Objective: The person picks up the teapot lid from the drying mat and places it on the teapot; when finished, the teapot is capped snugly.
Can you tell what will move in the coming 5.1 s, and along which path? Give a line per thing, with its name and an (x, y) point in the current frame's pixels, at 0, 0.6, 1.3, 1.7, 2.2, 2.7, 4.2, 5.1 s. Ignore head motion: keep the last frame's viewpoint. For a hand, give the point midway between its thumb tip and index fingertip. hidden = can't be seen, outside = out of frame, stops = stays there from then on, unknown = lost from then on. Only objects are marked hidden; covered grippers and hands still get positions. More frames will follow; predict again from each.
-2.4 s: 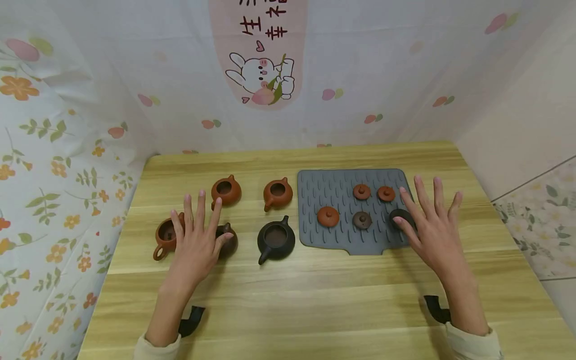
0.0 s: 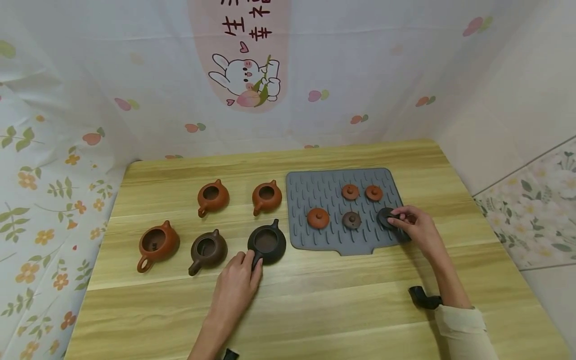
black teapot lid: (387, 218) (387, 218) (375, 213) (363, 214) (346, 217) (328, 221) (295, 231) (277, 236)
right hand: (394, 217) (395, 216) (383, 216) (369, 215) (352, 218) (334, 222) (301, 232) (282, 238)

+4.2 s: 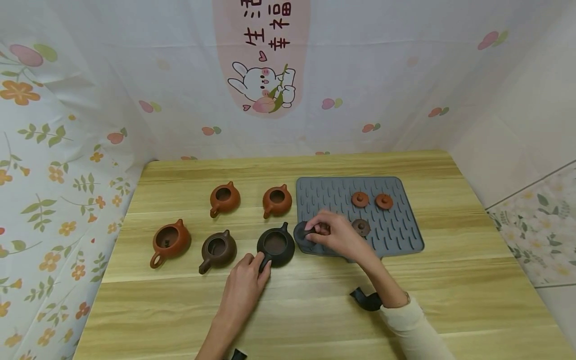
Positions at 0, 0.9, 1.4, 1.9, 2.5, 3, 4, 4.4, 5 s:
black teapot lid: (304, 234) (287, 238) (278, 242) stops
left hand: (269, 264) (270, 263) (270, 264) (270, 264) (270, 264) (270, 265) (212, 258) (210, 262) (212, 267)
right hand: (310, 236) (291, 241) (283, 242) (280, 242) (279, 242) (278, 244) (356, 223) (370, 226) (366, 228)

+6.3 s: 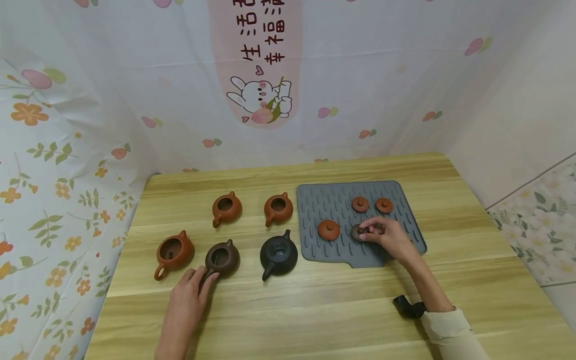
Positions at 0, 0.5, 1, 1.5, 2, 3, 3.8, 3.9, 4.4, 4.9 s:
dark brown teapot lid: (359, 233) (350, 231) (331, 232) (307, 236) (291, 240) (267, 246) (252, 250) (249, 251) (243, 251) (231, 253)
right hand: (363, 233) (353, 230) (334, 231) (311, 238) (295, 242) (270, 247) (254, 251) (252, 251) (244, 252) (233, 253)

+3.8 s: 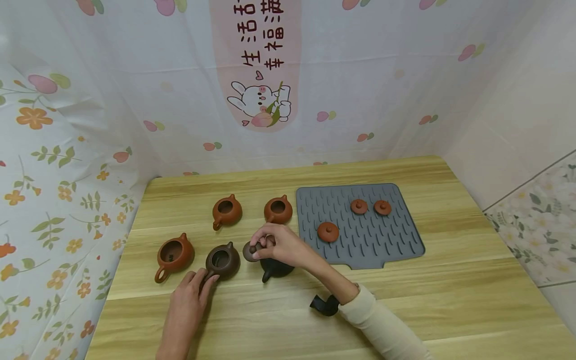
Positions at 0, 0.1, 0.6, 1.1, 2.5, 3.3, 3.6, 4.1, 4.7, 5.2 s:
dark brown teapot lid: (252, 251) (249, 252) (243, 252) (232, 254) (220, 257) stops
right hand: (254, 253) (252, 253) (245, 253) (233, 254) (219, 257) (217, 258) (217, 258) (217, 259) (219, 260) (232, 250)

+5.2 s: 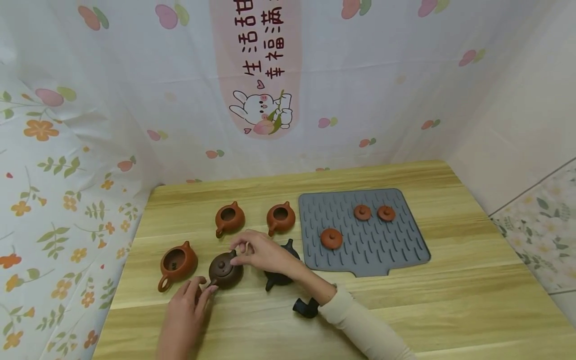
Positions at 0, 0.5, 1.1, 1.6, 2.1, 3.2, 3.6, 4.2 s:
large red clay teapot lid: (331, 239) (331, 239) (331, 239) (330, 239) (330, 239) (323, 239) (315, 242) (300, 244)
left hand: (211, 285) (161, 275) (169, 280) stops
right hand: (234, 257) (327, 230) (337, 238) (335, 239) (335, 239) (328, 239) (319, 242) (306, 243)

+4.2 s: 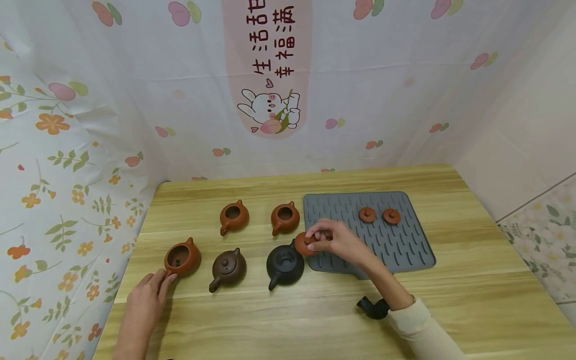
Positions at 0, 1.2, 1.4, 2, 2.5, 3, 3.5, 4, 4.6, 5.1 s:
large red clay teapot lid: (305, 244) (280, 250) (275, 251) (265, 255) (259, 256) (250, 255) (241, 257) (231, 255) (219, 254) (205, 253)
right hand: (310, 244) (284, 250) (278, 251) (268, 255) (261, 256) (253, 255) (243, 257) (233, 255) (220, 253) (207, 252)

